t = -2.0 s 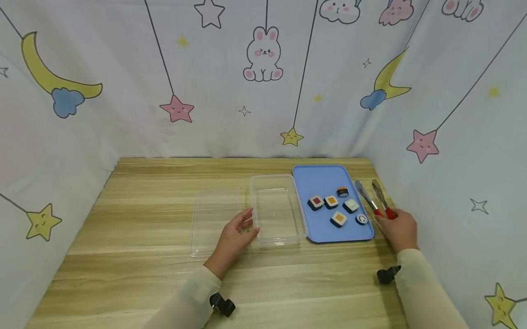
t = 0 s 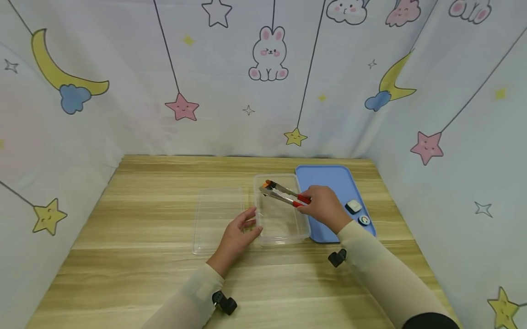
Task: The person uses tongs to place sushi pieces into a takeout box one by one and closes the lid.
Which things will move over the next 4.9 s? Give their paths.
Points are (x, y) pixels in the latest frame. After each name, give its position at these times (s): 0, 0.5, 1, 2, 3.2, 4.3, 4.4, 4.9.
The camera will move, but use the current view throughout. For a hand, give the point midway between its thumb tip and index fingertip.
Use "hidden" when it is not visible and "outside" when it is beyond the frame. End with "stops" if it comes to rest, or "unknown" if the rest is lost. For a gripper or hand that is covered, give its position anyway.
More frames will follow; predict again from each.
metal tongs with red handles: (293, 197) (288, 196) (312, 194) (347, 214) (295, 207) (358, 200) (364, 208) (361, 212)
square sushi roll with red center: hidden hidden hidden (319, 202) (266, 206) stops
right hand: (293, 204) (288, 204) (309, 198) (345, 217) (296, 213) (354, 204) (360, 211) (359, 217)

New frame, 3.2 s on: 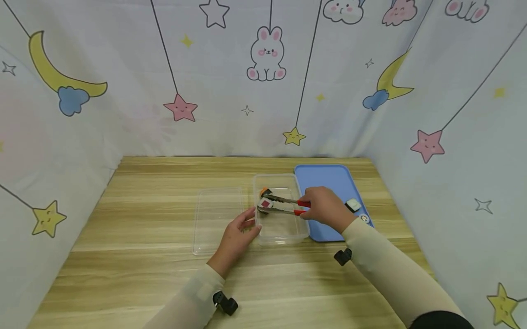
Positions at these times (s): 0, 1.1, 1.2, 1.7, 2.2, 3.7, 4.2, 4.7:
metal tongs with red handles: (294, 207) (357, 198) (363, 206) (360, 210) (361, 205) (302, 196) (320, 189) (375, 209)
square sushi roll with orange center: (332, 201) (332, 201) (332, 201) (332, 200) (332, 192) (277, 199) stops
right hand: (295, 212) (353, 202) (359, 209) (358, 215) (359, 209) (303, 200) (319, 194) (372, 213)

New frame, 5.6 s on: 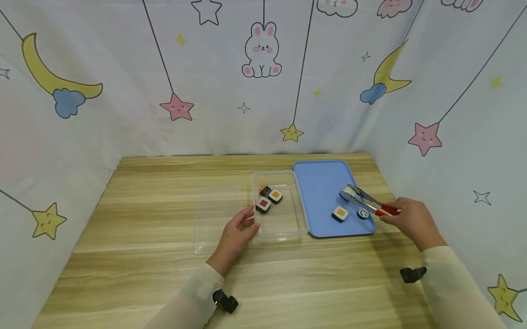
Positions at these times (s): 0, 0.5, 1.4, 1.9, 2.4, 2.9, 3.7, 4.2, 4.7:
metal tongs with red handles: (377, 207) (342, 198) (293, 216) (305, 207) (357, 202) (372, 223) (359, 200) (317, 200) (306, 205)
square sushi roll with pale center: (348, 193) (309, 187) (265, 223) stops
square sushi roll with orange center: (340, 214) (340, 214) (340, 214) (340, 214) (340, 214) (340, 213) (324, 188) (284, 201) (277, 210)
right hand: (375, 212) (342, 203) (295, 218) (305, 211) (354, 207) (371, 228) (358, 205) (318, 204) (308, 208)

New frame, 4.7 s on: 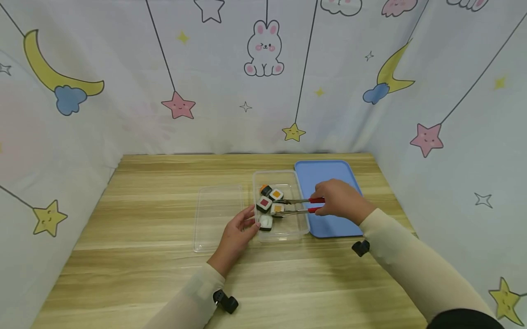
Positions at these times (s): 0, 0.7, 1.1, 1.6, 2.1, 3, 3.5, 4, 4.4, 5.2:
metal tongs with red handles: (307, 206) (341, 194) (387, 215) (394, 222) (395, 222) (318, 194) (306, 192) (322, 180) (375, 191) (381, 207)
small round sushi roll: (364, 214) (364, 214) (364, 214) (364, 214) (362, 211) (288, 195) (285, 199) (289, 205) stops
right hand: (309, 208) (340, 199) (385, 220) (394, 227) (395, 225) (320, 199) (310, 195) (322, 189) (368, 195) (374, 209)

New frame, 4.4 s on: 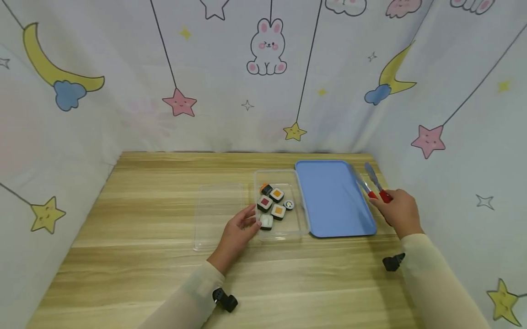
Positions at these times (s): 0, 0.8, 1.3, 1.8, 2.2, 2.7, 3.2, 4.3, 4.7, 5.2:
metal tongs with red handles: (376, 192) (381, 208) stops
clear plastic lid: (221, 217) (221, 217) (221, 217) (221, 216) (220, 216) (217, 199) (250, 179) (275, 168) (276, 166) (277, 172)
left hand: (254, 212) (237, 205) (204, 203) (205, 207) (204, 206) (198, 192) (227, 175) (249, 168) (247, 170) (238, 172)
right hand: (369, 196) (374, 209) (285, 196) (226, 214) (230, 210) (233, 196) (269, 178) (293, 170) (300, 167) (304, 171)

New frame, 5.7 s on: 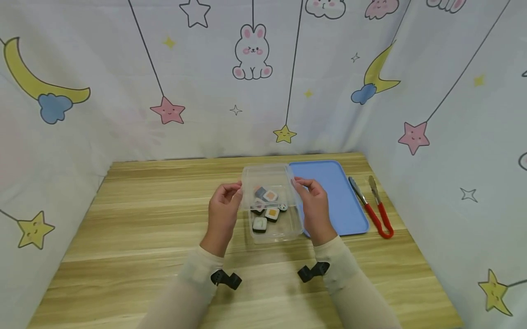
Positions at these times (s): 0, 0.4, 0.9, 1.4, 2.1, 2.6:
clear plastic lid: (268, 186) (270, 198) (272, 203) stops
left hand: (238, 190) (244, 205) (252, 214) (254, 216) (263, 201) (270, 198)
right hand: (290, 184) (289, 197) (290, 203) (290, 208) (284, 199) (275, 196)

